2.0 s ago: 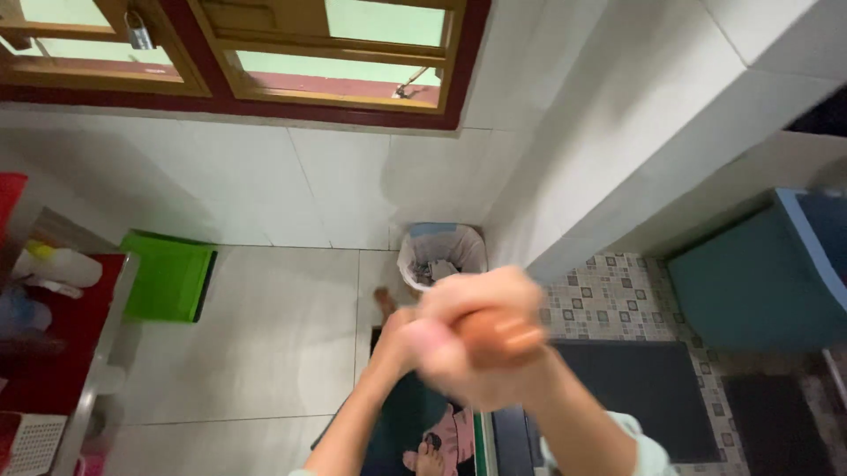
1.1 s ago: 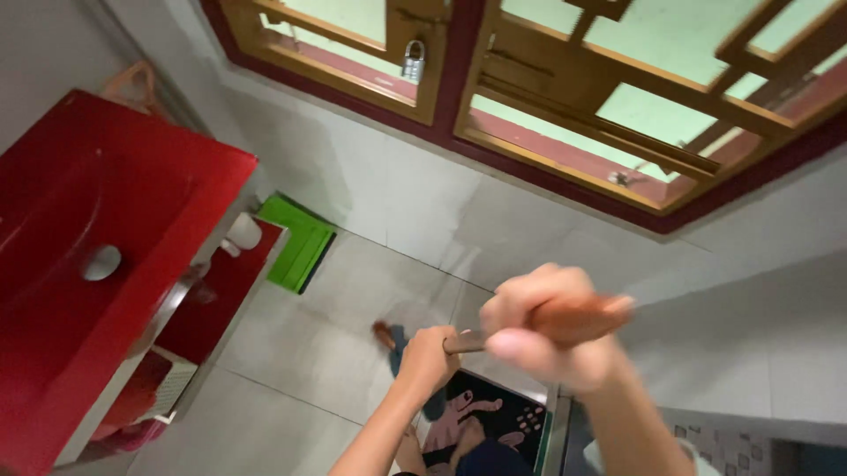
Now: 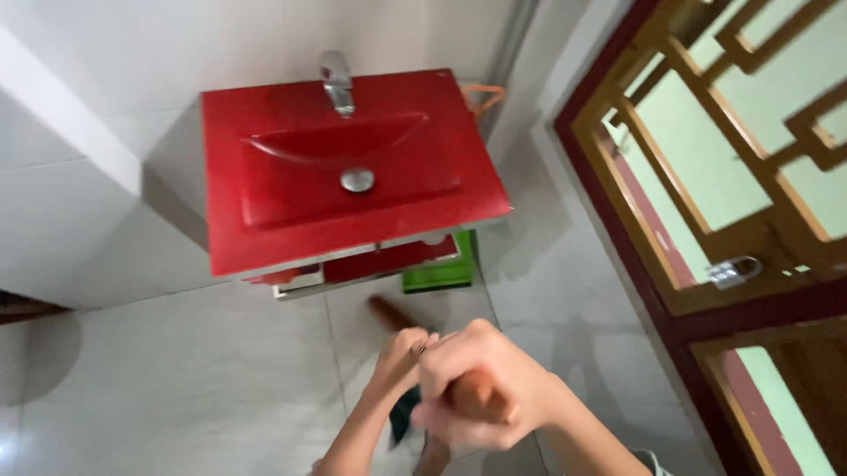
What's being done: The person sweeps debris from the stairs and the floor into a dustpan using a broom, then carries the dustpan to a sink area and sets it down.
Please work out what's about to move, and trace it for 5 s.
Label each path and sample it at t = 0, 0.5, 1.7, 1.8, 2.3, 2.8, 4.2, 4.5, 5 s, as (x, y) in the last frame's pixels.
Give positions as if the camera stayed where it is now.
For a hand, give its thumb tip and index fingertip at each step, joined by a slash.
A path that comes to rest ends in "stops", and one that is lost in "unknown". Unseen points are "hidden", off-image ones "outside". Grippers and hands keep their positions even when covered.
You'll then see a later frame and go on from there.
broom with brown grip and metal shaft: (423, 352) (315, 405) outside outside outside outside outside outside (303, 313)
dark teal cloth: (402, 414) (352, 442) outside outside (54, 412) outside (12, 407) (99, 424) (257, 218)
left hand: (436, 336)/(423, 350) (353, 372)/(346, 378) outside outside outside outside outside (91, 392)/(104, 366) (232, 185)/(236, 175)
right hand: (433, 411)/(462, 401) outside outside outside outside outside outside outside (285, 244)/(295, 301)

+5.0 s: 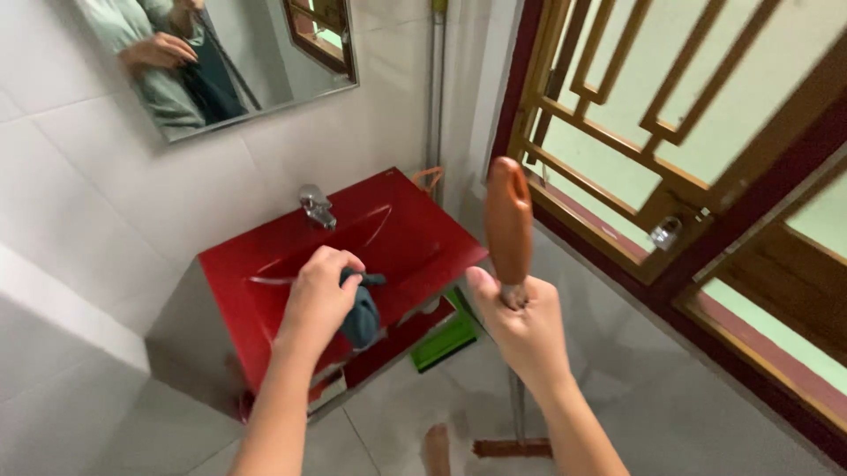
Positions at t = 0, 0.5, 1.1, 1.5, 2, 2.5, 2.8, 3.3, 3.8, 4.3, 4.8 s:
broom with brown grip and metal shaft: (513, 317) (526, 223) (539, 222) (540, 230) (525, 226) (487, 239) (463, 269) (462, 265) (279, 377) outside outside
green dustpan with orange handle: (445, 337) (445, 337) (458, 301) (450, 320) (447, 357) (405, 396) (408, 383) (399, 396) outside outside outside
dark teal cloth: (360, 312) (374, 217) (374, 217) (374, 217) (374, 217) (374, 217) (374, 217) (374, 217) (374, 217) (374, 217) hidden
left hand: (362, 278)/(360, 269) (463, 229)/(452, 222) (473, 241)/(467, 241) (471, 246)/(471, 247) (412, 289)/(408, 289) (389, 309)/(382, 311) (384, 306)/(377, 309) (333, 349)/(333, 358) outside outside outside
right hand: (474, 275)/(499, 315) (499, 213)/(515, 236) (512, 211)/(530, 230) (522, 203)/(540, 225) (518, 207)/(535, 219) (512, 233)/(520, 243) (477, 270)/(488, 281) (504, 214)/(508, 230) (255, 392)/(267, 392) outside/(28, 475) outside

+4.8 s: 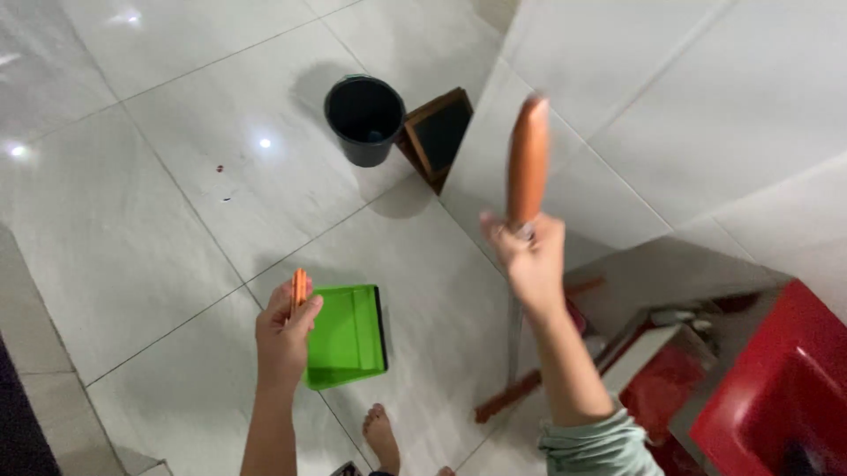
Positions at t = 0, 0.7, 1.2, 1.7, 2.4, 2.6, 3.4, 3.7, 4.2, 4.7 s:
broom with brown grip and metal shaft: (521, 245) (305, 137) (266, 149) (114, 47) (25, 52) outside outside outside outside outside
green dustpan with orange handle: (344, 335) (124, 229) (144, 224) (107, 245) (21, 244) (13, 227) (41, 120) (13, 99) outside outside
left hand: (315, 301)/(313, 288) (64, 262)/(84, 271) outside/(33, 273) outside outside outside outside outside outside outside
right hand: (493, 220)/(506, 244) (296, 56)/(327, 83) (225, 88)/(251, 102) outside outside outside outside outside outside outside

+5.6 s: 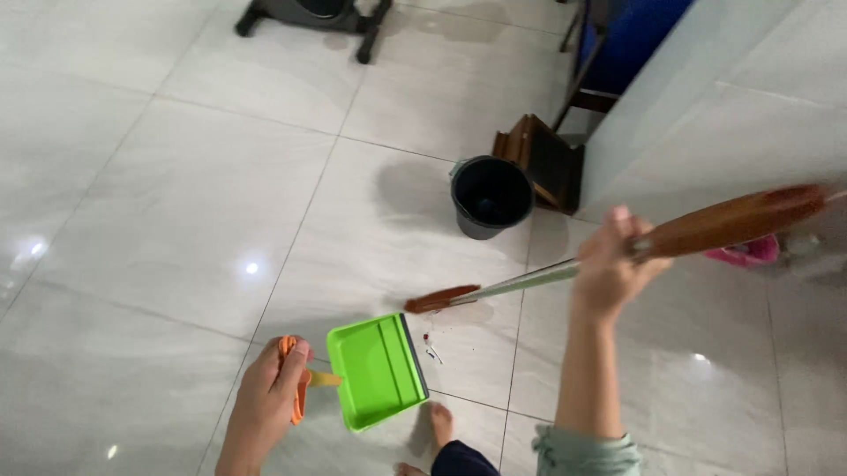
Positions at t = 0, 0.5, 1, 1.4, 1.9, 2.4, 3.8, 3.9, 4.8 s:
broom with brown grip and metal shaft: (540, 276) (577, 277) (513, 300) (424, 335) (444, 255) (525, 334) (453, 352) (461, 364) (411, 410)
green dustpan with orange handle: (377, 370) (397, 332) (355, 299) (320, 278) (306, 284) (330, 302) (320, 327) stops
left hand: (301, 344)/(306, 359) (327, 282)/(326, 302) (307, 211)/(309, 228) (300, 194)/(302, 210) (297, 213)/(294, 228) (299, 224)/(297, 237) (300, 246)/(296, 256) (304, 253)/(297, 264) (269, 294)/(290, 259)
right hand: (615, 208)/(607, 241) (628, 263)/(624, 299) (605, 329)/(576, 366) (501, 367)/(467, 379) (485, 251)/(470, 281) (618, 364)/(603, 414) (494, 364)/(498, 401) (509, 373)/(515, 415) (460, 467)/(426, 466)

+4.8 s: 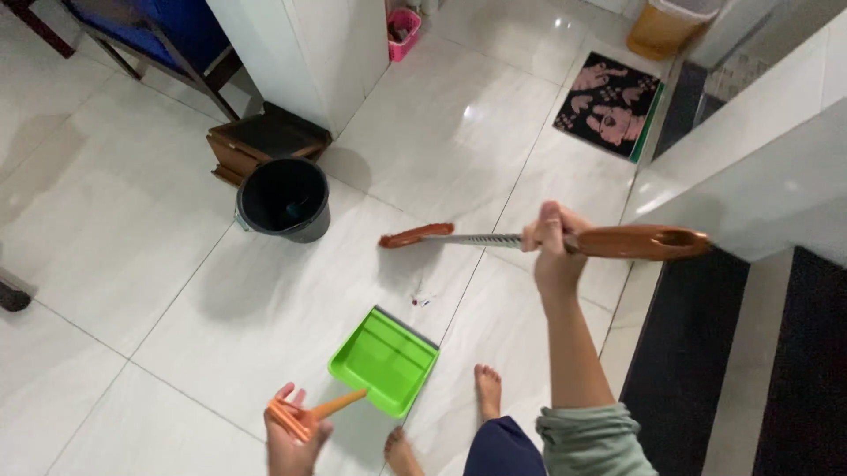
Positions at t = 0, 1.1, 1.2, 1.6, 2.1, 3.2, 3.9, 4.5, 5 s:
broom with brown grip and metal shaft: (496, 239) (434, 350) (433, 362) (425, 327) (456, 389) (533, 415) outside outside outside
green dustpan with orange handle: (384, 361) (343, 389) (343, 389) (333, 399) (344, 417) outside outside outside outside
left hand: (328, 415)/(290, 390) (314, 386)/(321, 380) (313, 386)/(320, 380) (294, 409)/(300, 409) (301, 427)/(309, 420) outside outside outside outside
right hand: (550, 199)/(542, 233) (507, 282)/(500, 316) (527, 281)/(518, 310) (527, 272)/(523, 311) (549, 297)/(555, 337) (628, 375)/(646, 406) outside outside outside

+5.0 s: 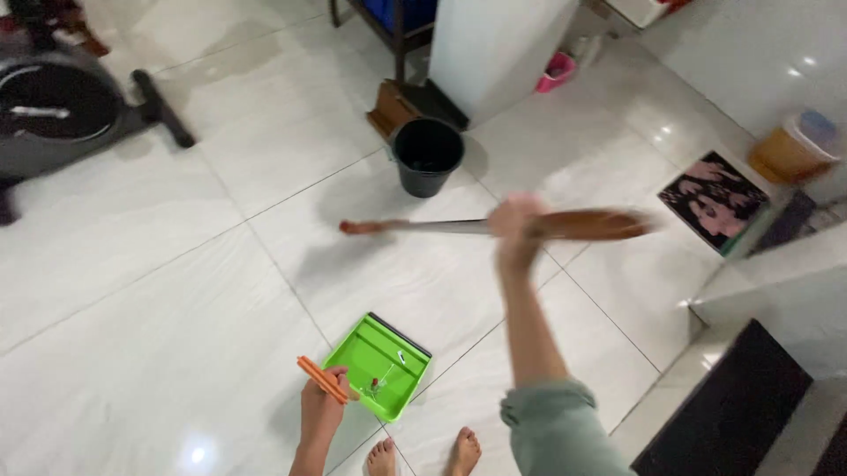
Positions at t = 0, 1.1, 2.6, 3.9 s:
broom with brown grip and metal shaft: (461, 226) (297, 290) (381, 304) (530, 127)
green dustpan with orange handle: (377, 366) (275, 412) (285, 413) (430, 60)
left hand: (343, 374)/(344, 370) (246, 452)/(242, 448) (231, 426)/(237, 421) (424, 148)/(425, 147)
right hand: (527, 200)/(527, 227) (321, 238)/(342, 265) (482, 193)/(498, 231) (547, 80)/(550, 109)

